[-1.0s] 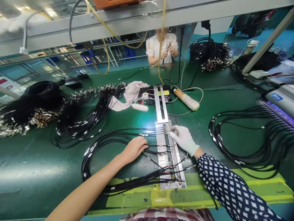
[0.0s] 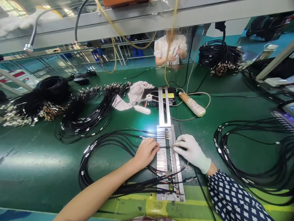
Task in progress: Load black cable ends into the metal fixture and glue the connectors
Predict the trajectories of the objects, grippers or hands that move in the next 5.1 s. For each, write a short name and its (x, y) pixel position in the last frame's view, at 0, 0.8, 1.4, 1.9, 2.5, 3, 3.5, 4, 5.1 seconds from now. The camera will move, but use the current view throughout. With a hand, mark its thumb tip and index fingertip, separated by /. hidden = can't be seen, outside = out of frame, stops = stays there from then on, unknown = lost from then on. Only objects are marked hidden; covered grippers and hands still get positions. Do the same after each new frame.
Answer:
black cable with metal connectors: (136, 146) (130, 144) (137, 140) (136, 140) hidden hidden hidden hidden hidden
black cable with metal connectors: hidden hidden hidden hidden (131, 152) (138, 141) stops
left hand: (159, 147)/(159, 148) (152, 145)/(155, 140) (159, 141)/(160, 142) (155, 143)/(161, 141) (151, 167)/(151, 168) (158, 147)/(160, 147) (154, 145)/(160, 143) (154, 144)/(160, 142) (156, 147)/(161, 144)
right hand: (174, 146)/(174, 147) (165, 141)/(165, 142) (178, 139)/(175, 135) (178, 139)/(176, 136) (178, 144)/(176, 139) stops

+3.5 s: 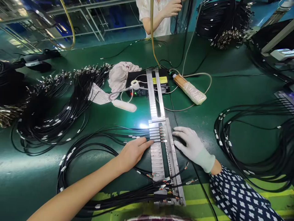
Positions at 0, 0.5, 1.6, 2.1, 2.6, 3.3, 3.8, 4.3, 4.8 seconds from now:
black cable with metal connectors: hidden hidden hidden hidden (118, 154) (124, 147) (125, 149) (124, 148) hidden
black cable with metal connectors: hidden hidden hidden hidden hidden hidden hidden (118, 161) (111, 152)
left hand: (146, 146)/(153, 142) (146, 146)/(153, 142) (149, 148)/(155, 142) (155, 149)/(161, 143) (147, 154)/(149, 155) (154, 146)/(158, 144) (149, 153)/(156, 145) (142, 175)/(144, 175) (135, 161)/(137, 162)
right hand: (175, 140)/(172, 135) (175, 140)/(172, 135) (174, 138)/(172, 135) (174, 140)/(172, 135) (174, 139)/(172, 136) (175, 139)/(173, 136) (177, 144)/(166, 144) (176, 152)/(170, 151) (176, 150)/(170, 149)

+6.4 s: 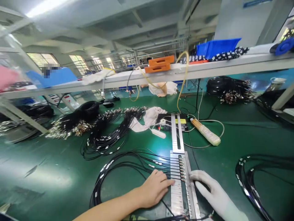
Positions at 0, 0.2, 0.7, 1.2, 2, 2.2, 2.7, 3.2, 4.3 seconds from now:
black cable with metal connectors: hidden (140, 178) (146, 189) (141, 175) (148, 171) (149, 171) (150, 169) (146, 171) hidden
left hand: (168, 191)/(174, 184) (160, 206)/(159, 199) (140, 188)/(141, 189) (161, 191)/(162, 193) (169, 181)/(173, 179) (169, 181)/(173, 179) (168, 181)/(174, 180) (168, 177)/(173, 178) outside/(149, 218)
right hand: (196, 183)/(190, 180) outside/(181, 214) outside (198, 183)/(194, 183) (195, 176)/(191, 176) (195, 175)/(191, 177) (195, 176)/(191, 177) (193, 175)/(191, 173) outside/(200, 211)

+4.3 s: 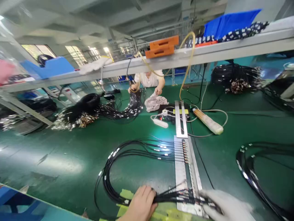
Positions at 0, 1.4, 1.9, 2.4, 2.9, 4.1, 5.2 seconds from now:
looped bundle of black cables: (107, 175) (114, 149) stops
black cable with metal connectors: hidden (141, 169) (147, 162) (136, 166) (137, 166) (145, 158) (139, 164)
left hand: (155, 202)/(153, 198) (166, 184)/(170, 186) (184, 173)/(184, 167) (168, 169)/(169, 169) (168, 172)/(171, 168) (172, 164)/(177, 163) (170, 171)/(170, 173)
right hand: (207, 203)/(201, 193) (201, 160)/(198, 160) (193, 168)/(190, 162) (192, 169)/(191, 167) (193, 167)/(191, 163) (197, 159)/(195, 158) (199, 163)/(195, 163)

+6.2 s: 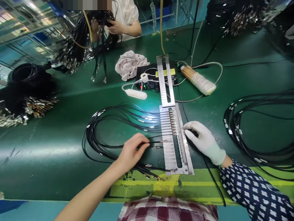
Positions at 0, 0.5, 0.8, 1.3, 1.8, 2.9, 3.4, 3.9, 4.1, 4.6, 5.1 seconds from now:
black cable with metal connectors: (116, 147) (127, 142) (128, 140) (131, 139) stops
left hand: (148, 143)/(149, 144) (159, 141)/(165, 138) (161, 141)/(167, 138) (161, 143)/(168, 139) (161, 141)/(167, 138) (164, 139)/(167, 137) stops
right hand: (186, 131)/(184, 130) (186, 130)/(183, 130) (186, 130)/(183, 131) (186, 130)/(183, 130) (186, 130)/(183, 131) (186, 130)/(184, 130) (186, 130)/(184, 131) (186, 130)/(184, 131) (186, 130)/(183, 131) (186, 131)/(183, 131) (188, 140)/(182, 136)

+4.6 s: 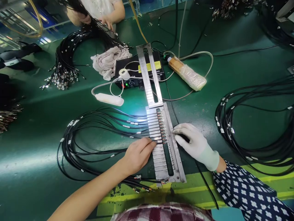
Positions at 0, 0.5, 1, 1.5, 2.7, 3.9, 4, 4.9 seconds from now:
black cable with metal connectors: (111, 155) (111, 155) (107, 157) (109, 165) hidden hidden hidden hidden
black cable with metal connectors: hidden hidden hidden hidden (112, 158) (106, 164) (104, 167) (113, 162)
left hand: (152, 148)/(156, 144) (151, 146)/(156, 143) (144, 153)/(151, 144) (99, 158)/(99, 158) (152, 150)/(160, 145) (145, 155)/(155, 145) (136, 159)/(144, 150) (109, 163)/(112, 162)
right hand: (176, 135)/(173, 134) (178, 144)/(172, 139) (180, 144)/(168, 140) (179, 145)/(169, 140) (180, 144)/(170, 139) stops

